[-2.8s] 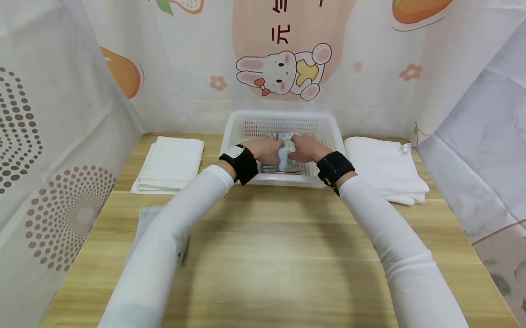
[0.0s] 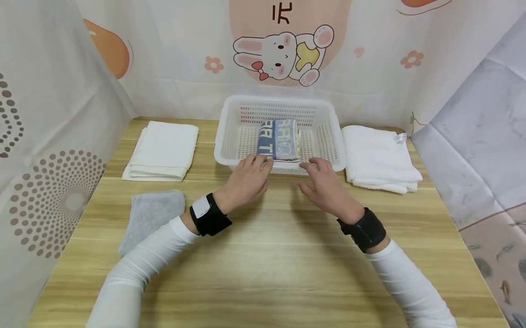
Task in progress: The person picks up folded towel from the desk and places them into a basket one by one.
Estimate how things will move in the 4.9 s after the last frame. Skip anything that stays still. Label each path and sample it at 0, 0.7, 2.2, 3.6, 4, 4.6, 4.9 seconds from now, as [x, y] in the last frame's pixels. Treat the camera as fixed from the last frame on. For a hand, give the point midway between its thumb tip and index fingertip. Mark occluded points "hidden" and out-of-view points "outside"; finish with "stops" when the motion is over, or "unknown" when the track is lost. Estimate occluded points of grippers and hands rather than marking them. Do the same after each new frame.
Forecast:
right hand: [305, 175] [318, 173] [358, 164] [404, 161] stops

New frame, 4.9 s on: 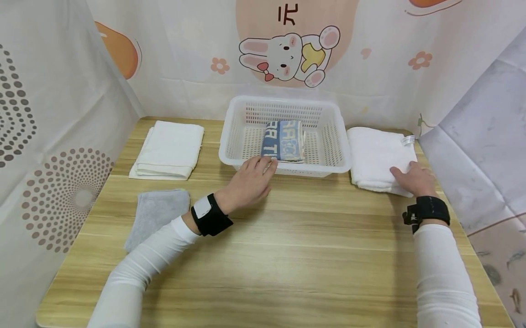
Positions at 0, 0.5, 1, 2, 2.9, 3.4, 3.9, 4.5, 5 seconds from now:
folded white towel with label: [384, 160] [384, 161] [384, 162] [384, 168] [383, 174] [383, 178] [382, 185] [379, 191] [377, 196]
right hand: [412, 165] [413, 166] [413, 169] [414, 174] [414, 181] [415, 185] [415, 192] [412, 200] [409, 204]

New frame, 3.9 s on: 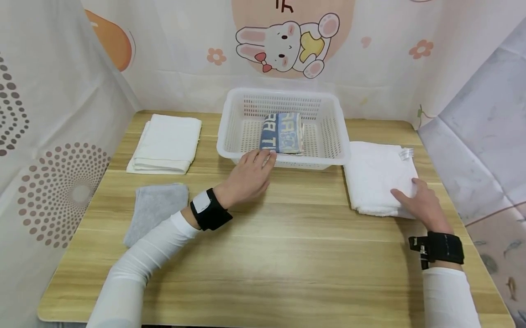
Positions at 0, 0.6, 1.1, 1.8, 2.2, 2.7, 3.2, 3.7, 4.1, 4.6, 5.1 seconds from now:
folded white towel with label: [381, 178] [379, 184] [376, 189] [369, 193] [367, 196] [366, 197] [367, 199] [367, 203] [367, 207] [364, 212] [357, 215]
right hand: [414, 185] [411, 192] [408, 197] [400, 202] [396, 205] [397, 207] [396, 210] [397, 214] [398, 219] [395, 223] [388, 225]

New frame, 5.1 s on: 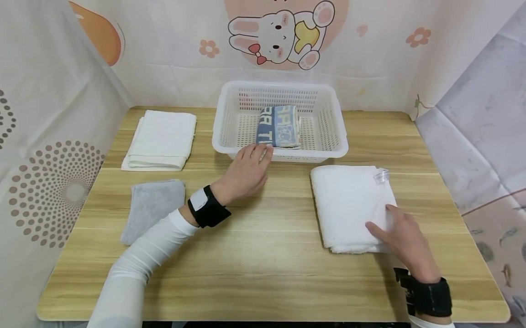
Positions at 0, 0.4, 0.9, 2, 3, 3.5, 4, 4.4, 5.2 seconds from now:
folded white towel with label: [354, 208] [345, 210] [334, 210] [316, 208] [303, 210] [297, 211] [293, 210] stops
left hand: [273, 161] [273, 161] [273, 162] [273, 162] [272, 166] [273, 176] [273, 187] [270, 190] [267, 193]
right hand: [386, 217] [376, 218] [364, 218] [350, 217] [336, 219] [331, 217] [328, 216] [327, 215] [328, 210]

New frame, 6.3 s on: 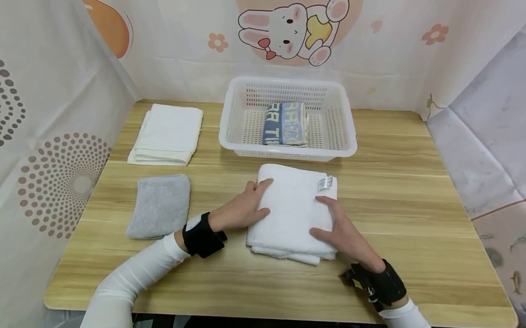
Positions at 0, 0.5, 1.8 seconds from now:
folded white towel with label: [293, 211] [293, 212] [307, 130]
left hand: [274, 195] [273, 196] [274, 113]
right hand: [319, 215] [319, 216] [339, 132]

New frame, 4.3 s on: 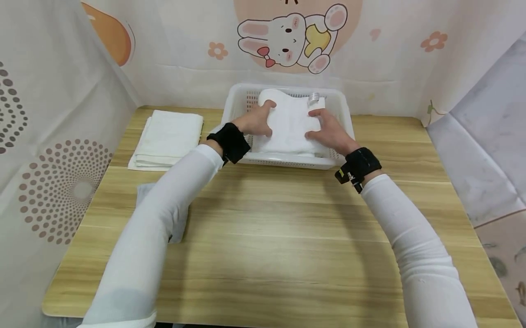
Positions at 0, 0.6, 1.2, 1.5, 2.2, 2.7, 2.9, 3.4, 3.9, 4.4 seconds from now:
left hand: [278, 118] [276, 130] [274, 131] [277, 133] [282, 141] [281, 156] [277, 162] [268, 172] [239, 173] [197, 181]
right hand: [314, 123] [315, 130] [315, 134] [314, 137] [298, 153] [294, 172] [293, 175] unknown

